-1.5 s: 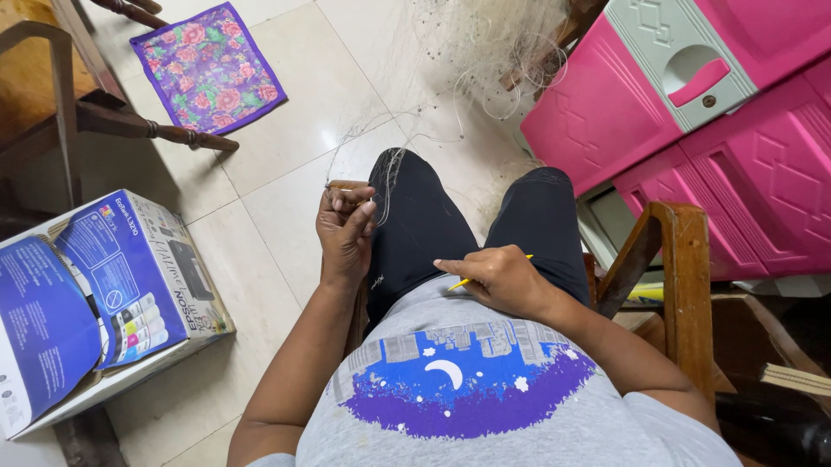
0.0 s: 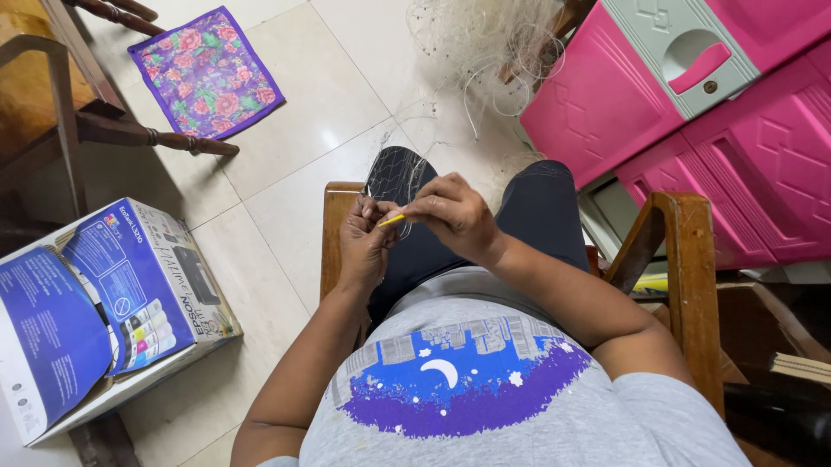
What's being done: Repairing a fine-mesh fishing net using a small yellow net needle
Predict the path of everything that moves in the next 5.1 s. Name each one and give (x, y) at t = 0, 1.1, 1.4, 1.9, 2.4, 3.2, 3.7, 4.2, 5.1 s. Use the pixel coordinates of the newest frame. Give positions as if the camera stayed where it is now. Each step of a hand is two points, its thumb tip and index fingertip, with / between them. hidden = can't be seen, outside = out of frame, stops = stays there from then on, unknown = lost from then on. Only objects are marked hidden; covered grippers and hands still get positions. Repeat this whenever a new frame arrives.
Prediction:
yellow net needle: (400, 218) (484, 272) (492, 276) (522, 250) (537, 223) (516, 314) (469, 269) (458, 178) (402, 229)
left hand: (399, 210)/(370, 212) (385, 201)/(357, 209) (377, 199)/(348, 208) (370, 198)/(346, 210) (373, 210)/(347, 212) (399, 222)/(364, 217) (404, 211)/(370, 227) (397, 210)/(369, 223) (407, 209)/(378, 223)
right hand: (407, 215)/(405, 212) (467, 270)/(451, 264) (475, 270)/(462, 264) (507, 244)/(490, 232) (521, 219)/(509, 213) (487, 306)/(472, 303) (458, 337)/(407, 267) (425, 183)/(430, 177) (397, 254)/(389, 260)

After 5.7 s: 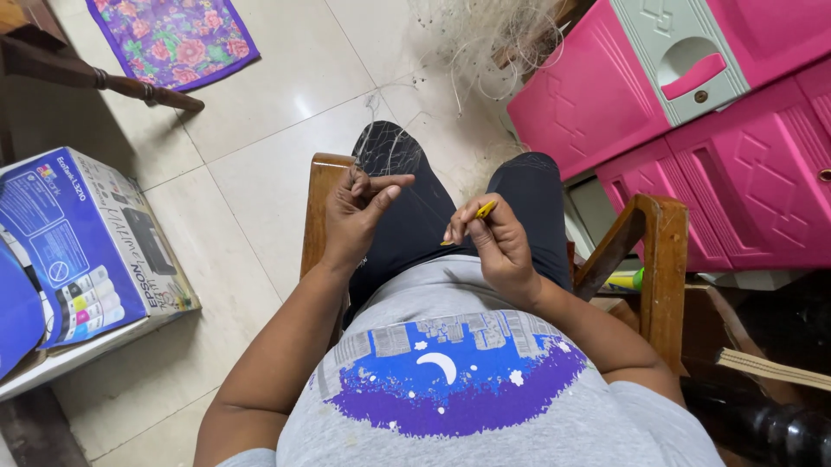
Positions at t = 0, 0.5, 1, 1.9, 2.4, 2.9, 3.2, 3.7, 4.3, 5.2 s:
yellow net needle: (473, 221) (589, 268) (600, 245) (629, 238) (582, 326) (495, 320) (463, 230) (418, 184) (410, 199) (548, 234)
left hand: (399, 186)/(363, 195) (379, 192)/(350, 192) (375, 198)/(349, 197) (371, 170)/(340, 191) (425, 206)/(375, 197) (423, 202)/(378, 203) (397, 182)/(366, 191) (395, 191)/(367, 197) (403, 194)/(375, 200) (378, 177)/(348, 190)
right hand: (473, 219)/(464, 224) (603, 269)/(594, 266) (587, 247)/(584, 218) (605, 219)/(604, 213) (545, 336)/(517, 335) (462, 351)/(420, 345) (467, 229)/(422, 214) (415, 184)/(417, 181) (409, 197)/(414, 196) (516, 229)/(521, 219)

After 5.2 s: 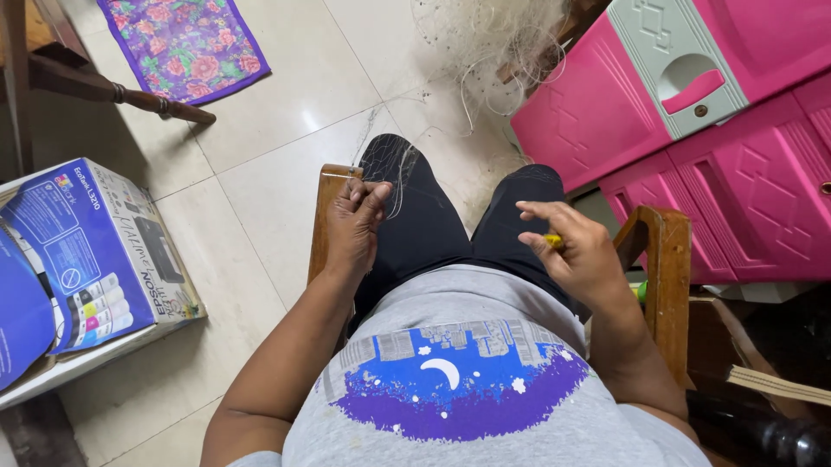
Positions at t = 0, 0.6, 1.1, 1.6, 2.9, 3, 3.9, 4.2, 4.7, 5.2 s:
yellow net needle: (552, 240) (593, 262) (590, 265) (569, 257) (451, 172) (450, 175) (410, 247) (560, 257) (529, 270) (521, 281)
left hand: (385, 185)/(356, 198) (392, 191)/(384, 185) (361, 188)/(367, 202) (356, 193)/(363, 210) (389, 201)/(390, 208) (387, 202)/(391, 211) (369, 202)/(377, 215) (356, 194)/(359, 204) (369, 196)/(361, 198) (405, 203)/(378, 204)
right hand: (521, 235)/(526, 226) (547, 223)/(541, 225) (543, 227)/(538, 228) (525, 229)/(519, 229) (435, 169)/(430, 184) (431, 173)/(427, 188) (409, 252)/(401, 259) (550, 260)/(545, 257) (516, 263)/(503, 253) (476, 268)/(457, 263)

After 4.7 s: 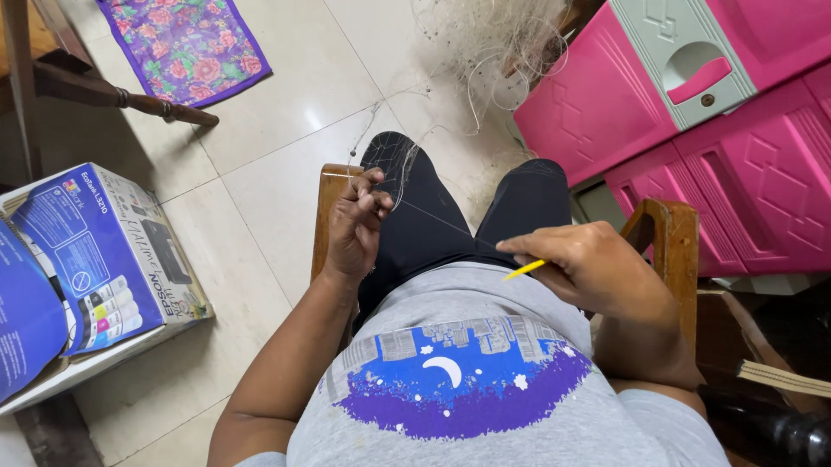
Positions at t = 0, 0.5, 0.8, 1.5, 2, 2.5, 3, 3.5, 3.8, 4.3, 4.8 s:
yellow net needle: (530, 267) (520, 279) (514, 231) (441, 185) (395, 208) (496, 252) (504, 278) (547, 298) (548, 284) (597, 261) (557, 328)
left hand: (369, 196)/(361, 197) (405, 202)/(378, 203) (409, 203)/(382, 207) (404, 201)/(380, 205) (415, 211)/(387, 210) (398, 193)/(371, 202) (394, 191)/(367, 200) (388, 187)/(366, 195) (383, 184)/(370, 194) (394, 195)/(371, 194) (432, 221)/(392, 210)
right hand: (517, 261)/(503, 250) (475, 267)/(455, 263) (473, 233)/(447, 217) (439, 184)/(446, 175) (405, 212)/(408, 191) (499, 264)/(491, 258) (500, 284)/(480, 271) (531, 301)/(515, 294) (537, 294)/(519, 285) (563, 261)/(554, 258) (519, 337)/(481, 332)

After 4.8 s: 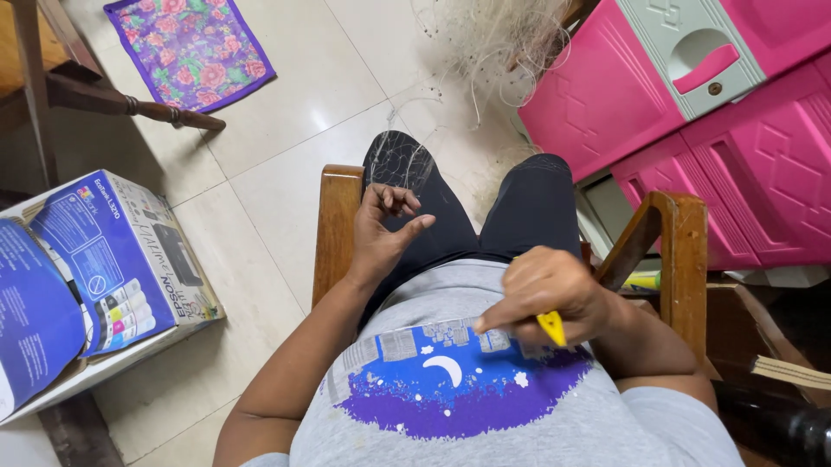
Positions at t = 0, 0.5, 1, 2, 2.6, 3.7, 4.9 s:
yellow net needle: (552, 324) (440, 220) (440, 214) (419, 218) (418, 216) (481, 252) (628, 238)
fine-mesh fishing net: (400, 158) (403, 158) (403, 157) (418, 166) (419, 166) (406, 161) (406, 163)
left hand: (432, 218)/(391, 208) (388, 215)/(389, 202) (401, 222)/(393, 201) (344, 188)/(401, 210) (337, 198)/(410, 207) (397, 210)/(396, 207) (408, 220)/(393, 211)
right hand: (514, 334)/(477, 329) (449, 211)/(436, 216) (449, 208)/(450, 213) (430, 218)/(436, 216) (416, 214)/(420, 208) (464, 262)/(444, 265) (580, 228)/(563, 227)

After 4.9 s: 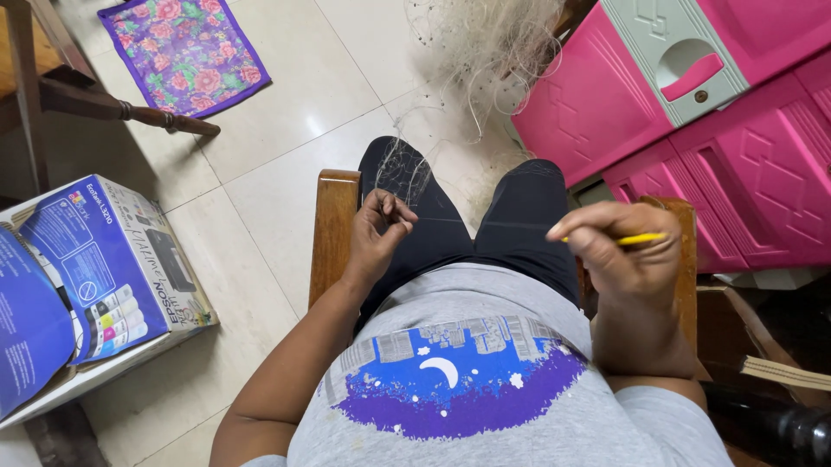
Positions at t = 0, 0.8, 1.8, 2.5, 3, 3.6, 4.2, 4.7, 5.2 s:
yellow net needle: (621, 240) (470, 199) (513, 228) (560, 298) (652, 334) (645, 355) (496, 335) (503, 241) (549, 232)
fine-mesh fishing net: (403, 169) (403, 169) (397, 164) (391, 159) (390, 158) (396, 162) (397, 157) (384, 155) (403, 153)
black-framed eyeglasses: hidden hidden hidden hidden hidden hidden (393, 340) (414, 246) (503, 225)
left hand: (405, 224)/(390, 215) (405, 210)/(392, 229) (396, 197)/(387, 211) (356, 180)/(365, 193) (342, 180)/(358, 180) (359, 198)/(372, 206) (340, 196)/(350, 199) (338, 184)/(347, 185) (375, 190)/(383, 193)
right hand: (574, 230)/(557, 230) (443, 201)/(443, 191) (518, 230)/(511, 224) (536, 296)/(520, 299) (588, 311)/(597, 270) (690, 462)/(639, 456) (456, 339)/(428, 335) (462, 261)/(458, 247) (515, 260)/(525, 249)

